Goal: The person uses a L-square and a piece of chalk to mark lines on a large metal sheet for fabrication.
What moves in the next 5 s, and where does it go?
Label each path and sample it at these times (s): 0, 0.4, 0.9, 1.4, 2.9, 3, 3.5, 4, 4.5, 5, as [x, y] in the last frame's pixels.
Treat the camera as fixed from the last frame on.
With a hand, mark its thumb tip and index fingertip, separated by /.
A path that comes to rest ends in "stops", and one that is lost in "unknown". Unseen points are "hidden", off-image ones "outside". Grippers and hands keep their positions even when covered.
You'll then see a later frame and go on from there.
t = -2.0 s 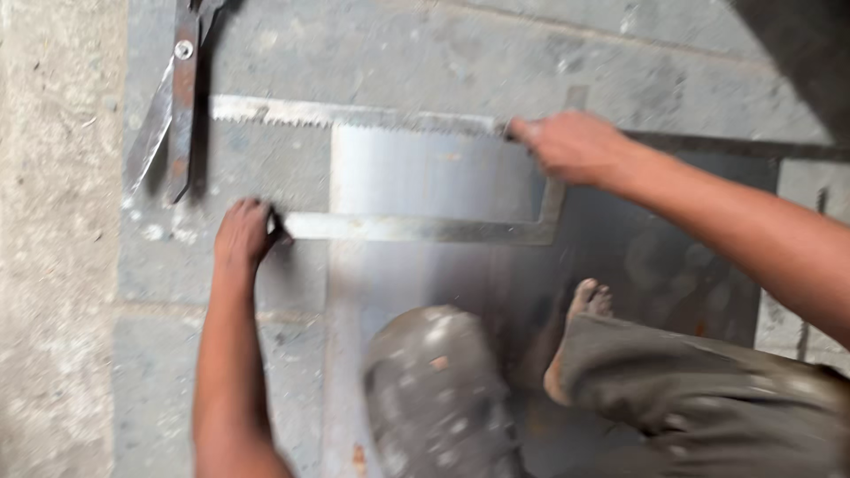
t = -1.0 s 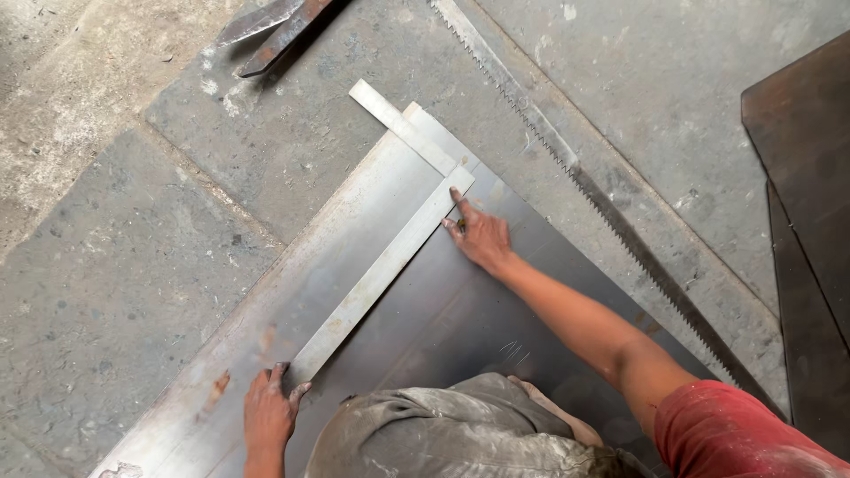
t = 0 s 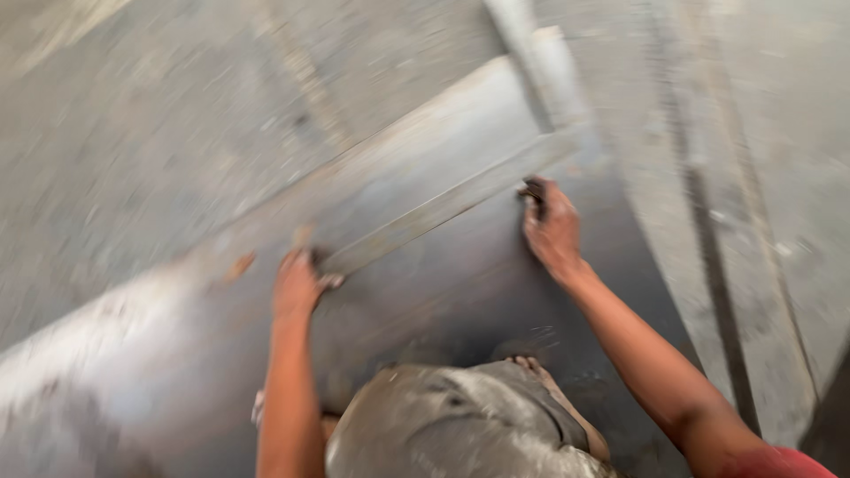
steel L-square: [452, 203] [448, 204] [415, 225] [421, 226] [188, 347] [190, 346] [221, 324] [157, 369] [139, 382] [158, 369]
small yellow chalk piece: [526, 190] [409, 251] [289, 313] hidden [249, 359] [251, 356] [157, 382] [51, 445] [37, 453] [38, 423]
left hand: [338, 282]/[318, 253] [305, 248]/[305, 237] [312, 256]/[308, 244] [315, 259]/[314, 253] [94, 416]/[81, 389] [98, 414]/[81, 387] [113, 395]/[94, 374] [78, 380]/[83, 371] [78, 393]/[75, 381] [79, 382]/[80, 373]
right hand: [529, 195]/[530, 177] [340, 327]/[330, 319] [295, 315]/[292, 313] [360, 363]/[355, 366] [240, 359]/[257, 320] [241, 358]/[260, 319] [162, 392]/[158, 383] [60, 451]/[46, 442] [40, 460]/[36, 450] [140, 474]/[148, 462]

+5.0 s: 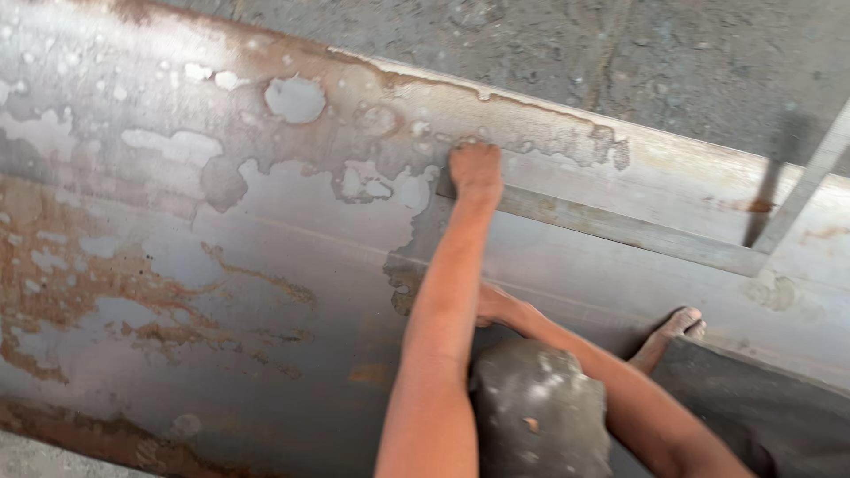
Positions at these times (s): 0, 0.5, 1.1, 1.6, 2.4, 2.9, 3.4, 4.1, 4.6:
steel L-square: [624, 231] [422, 168] [367, 120] [333, 142] [311, 148] [305, 147] [299, 146] [290, 146] [273, 141]
small yellow chalk piece: [477, 179] [519, 156] hidden hidden hidden hidden hidden hidden hidden
left hand: [488, 168]/[486, 159] [312, 107]/[276, 81] [292, 89]/[269, 75] [246, 96]/[208, 72] [180, 133]/[178, 89] [178, 133]/[178, 93] [180, 137]/[181, 87] [130, 126]/[135, 87] [108, 131]/[109, 93]
right hand: [465, 296]/[466, 289] [526, 157]/[538, 152] [505, 126]/[518, 124] [446, 178]/[480, 176] [380, 192]/[383, 195] [379, 190]/[383, 190] [368, 188]/[395, 172] [377, 191]/[381, 191] [363, 180]/[366, 182]

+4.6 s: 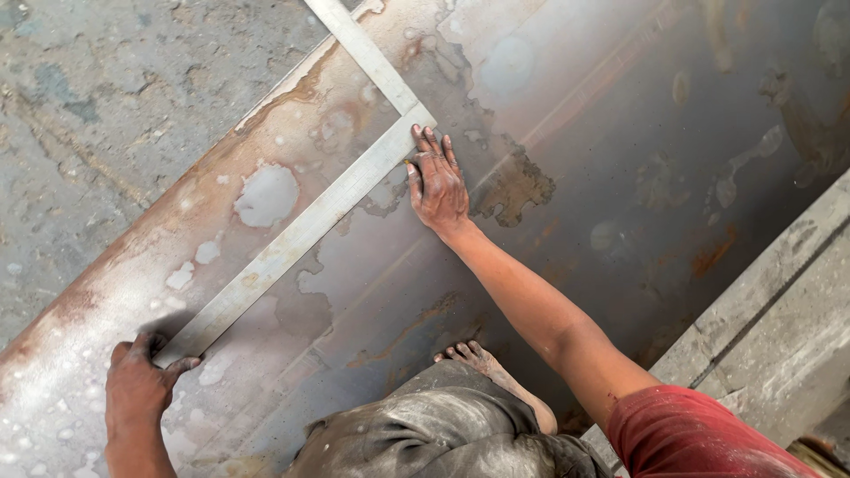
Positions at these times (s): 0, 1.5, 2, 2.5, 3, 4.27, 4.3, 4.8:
steel L-square: [312, 223] [336, 205] [334, 209] [340, 202] [339, 207] [173, 343] [176, 336] [197, 321]
small yellow chalk piece: hidden [239, 315] [239, 316] [239, 318] [238, 320] hidden hidden [265, 350]
left hand: [198, 362]/[158, 340] [192, 320]/[181, 302] [193, 318]/[180, 300] [190, 311]/[175, 296] [188, 315]/[178, 300] [69, 451]/[21, 430] [71, 447]/[26, 426] [85, 436]/[44, 408]
right hand: [413, 166]/[415, 165] [244, 319]/[237, 311] [246, 317]/[241, 313] [317, 340]/[314, 330] [243, 325]/[239, 318] [358, 350]/[354, 339] [352, 350]/[346, 341] [273, 353]/[261, 344]

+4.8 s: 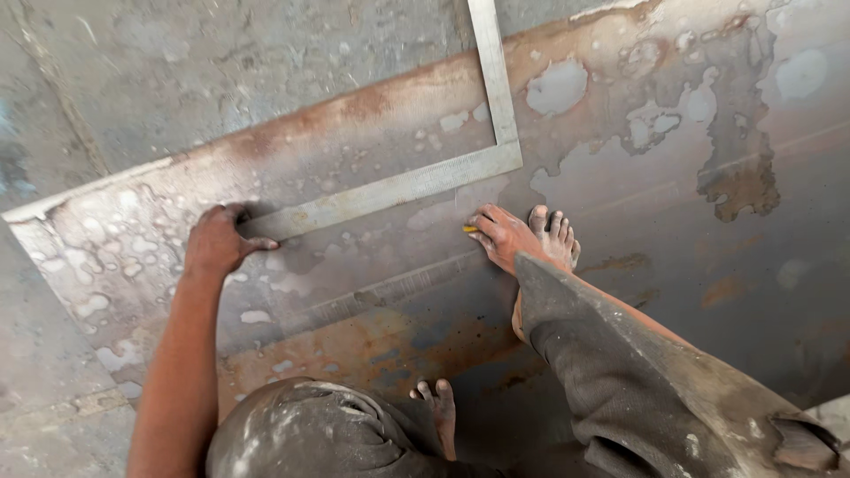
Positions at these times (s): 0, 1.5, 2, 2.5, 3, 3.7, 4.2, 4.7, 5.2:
small yellow chalk piece: [470, 230] [436, 198] [435, 197] [434, 196] hidden hidden [440, 203] [431, 200] [429, 198]
right hand: [474, 235]/[472, 222] [440, 206]/[440, 195] [470, 264]/[474, 255] [439, 204]/[439, 196] [459, 238]/[451, 231] [462, 244]/[466, 239] [438, 208]/[437, 199] [430, 207]/[430, 197] [463, 263]/[461, 257]

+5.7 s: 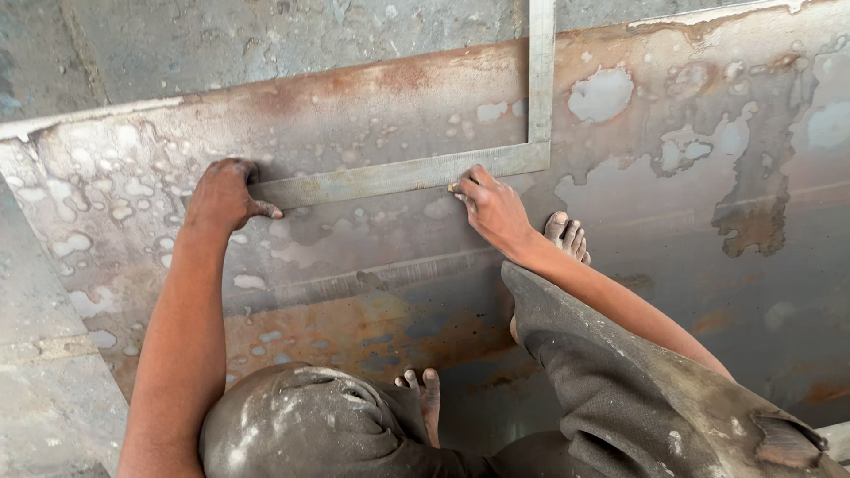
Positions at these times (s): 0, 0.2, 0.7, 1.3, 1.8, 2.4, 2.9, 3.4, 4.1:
small yellow chalk piece: [454, 187] [453, 189] [449, 193] [454, 198] [447, 198] [437, 197] [426, 194] [438, 194] hidden
right hand: [459, 195]/[459, 190] [469, 238]/[469, 227] [446, 199]/[448, 188] [449, 209]/[452, 199] [458, 227]/[456, 221] [434, 204]/[438, 194] [437, 199]/[437, 195] [434, 200]/[436, 191] [431, 223]/[435, 210]

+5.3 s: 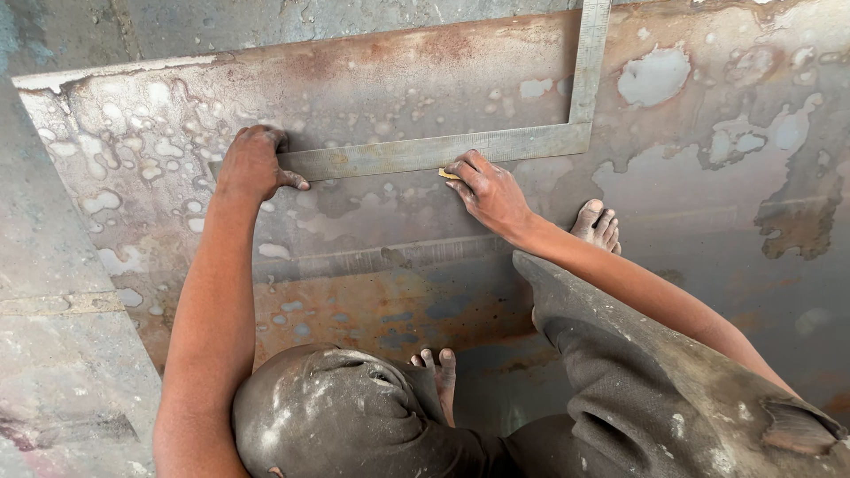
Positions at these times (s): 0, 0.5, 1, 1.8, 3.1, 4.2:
small yellow chalk piece: [449, 175] [442, 171] [454, 175] [444, 196] [426, 176] hidden
right hand: [450, 184]/[450, 171] [454, 176]/[449, 168] [452, 182]/[455, 172] [443, 211]/[445, 200] [425, 183]/[429, 175] [447, 245]/[445, 237]

